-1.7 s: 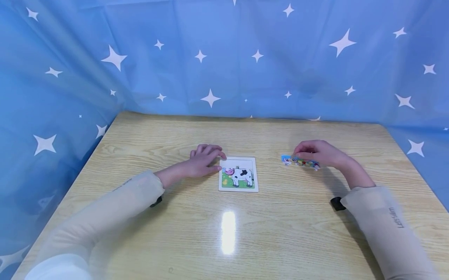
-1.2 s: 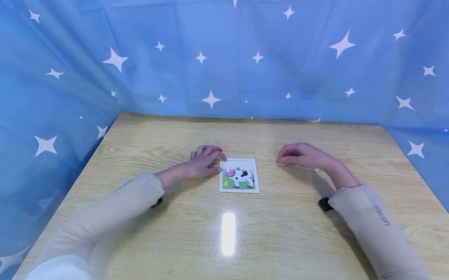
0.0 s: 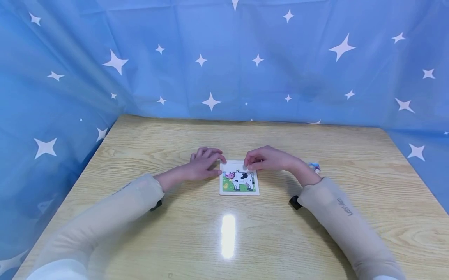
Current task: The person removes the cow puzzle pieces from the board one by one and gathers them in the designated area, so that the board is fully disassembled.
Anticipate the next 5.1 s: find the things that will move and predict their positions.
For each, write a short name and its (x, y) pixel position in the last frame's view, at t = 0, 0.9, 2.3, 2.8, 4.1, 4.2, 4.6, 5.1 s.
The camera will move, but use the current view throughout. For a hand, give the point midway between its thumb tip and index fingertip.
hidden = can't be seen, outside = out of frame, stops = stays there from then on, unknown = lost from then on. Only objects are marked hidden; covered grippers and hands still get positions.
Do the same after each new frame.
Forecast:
pink cow face puzzle piece: (229, 175) (229, 175) (229, 174) (230, 175) (254, 179) (258, 178) (270, 176) (280, 174)
right hand: (253, 169) (238, 175) (237, 178) (236, 177) (262, 179) (265, 179) (276, 176) (289, 174)

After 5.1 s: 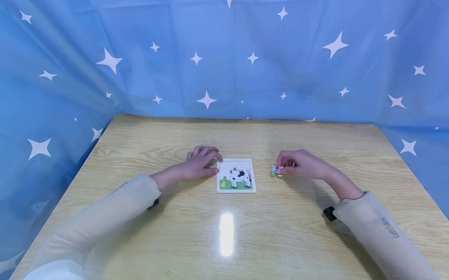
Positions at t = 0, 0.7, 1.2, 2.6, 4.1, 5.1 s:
right hand: (285, 171) (293, 170) (293, 170) (288, 171) (255, 172) (243, 174)

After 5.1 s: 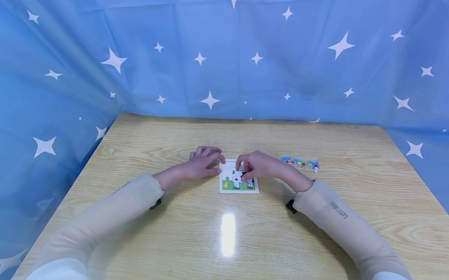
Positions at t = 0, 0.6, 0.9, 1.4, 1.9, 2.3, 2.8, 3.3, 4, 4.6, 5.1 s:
white cow torso puzzle piece: (238, 175) (238, 175) (238, 175) (238, 174) (237, 174) (240, 172) (252, 171) (265, 169) (280, 171) (293, 171) (300, 173)
right hand: (245, 175) (245, 175) (244, 175) (245, 175) (243, 174) (247, 170) (260, 166) (271, 165) (286, 165) (299, 165) (306, 167)

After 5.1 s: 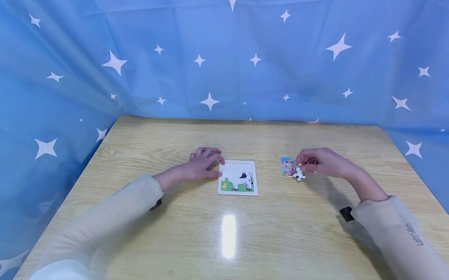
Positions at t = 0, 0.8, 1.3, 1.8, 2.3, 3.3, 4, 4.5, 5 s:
right hand: (305, 167) (306, 169) (307, 171) (305, 172) (306, 173) (290, 175) (273, 174) (262, 175) (255, 176)

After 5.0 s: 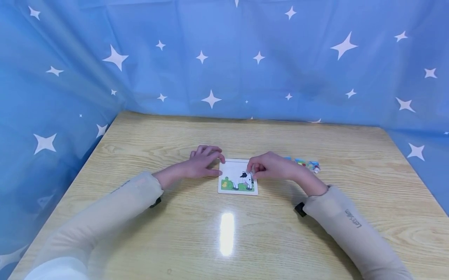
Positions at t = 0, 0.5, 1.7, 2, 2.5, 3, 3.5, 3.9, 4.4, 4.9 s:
black-spotted cow rump puzzle piece: (246, 175) (246, 175) (247, 175) (246, 174) (254, 174) (269, 174) (286, 173) (296, 173) (308, 174) (316, 176)
right hand: (256, 176) (253, 177) (251, 176) (253, 175) (261, 174) (274, 175) (293, 174) (302, 172) (313, 172) (321, 173)

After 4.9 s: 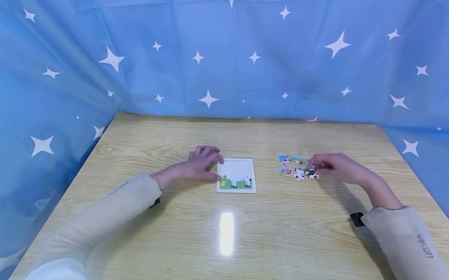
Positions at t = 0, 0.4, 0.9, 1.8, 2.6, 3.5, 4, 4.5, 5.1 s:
right hand: (318, 171) (317, 173) (317, 173) (295, 178) (276, 179) (259, 180) (249, 182) (241, 183) (233, 184)

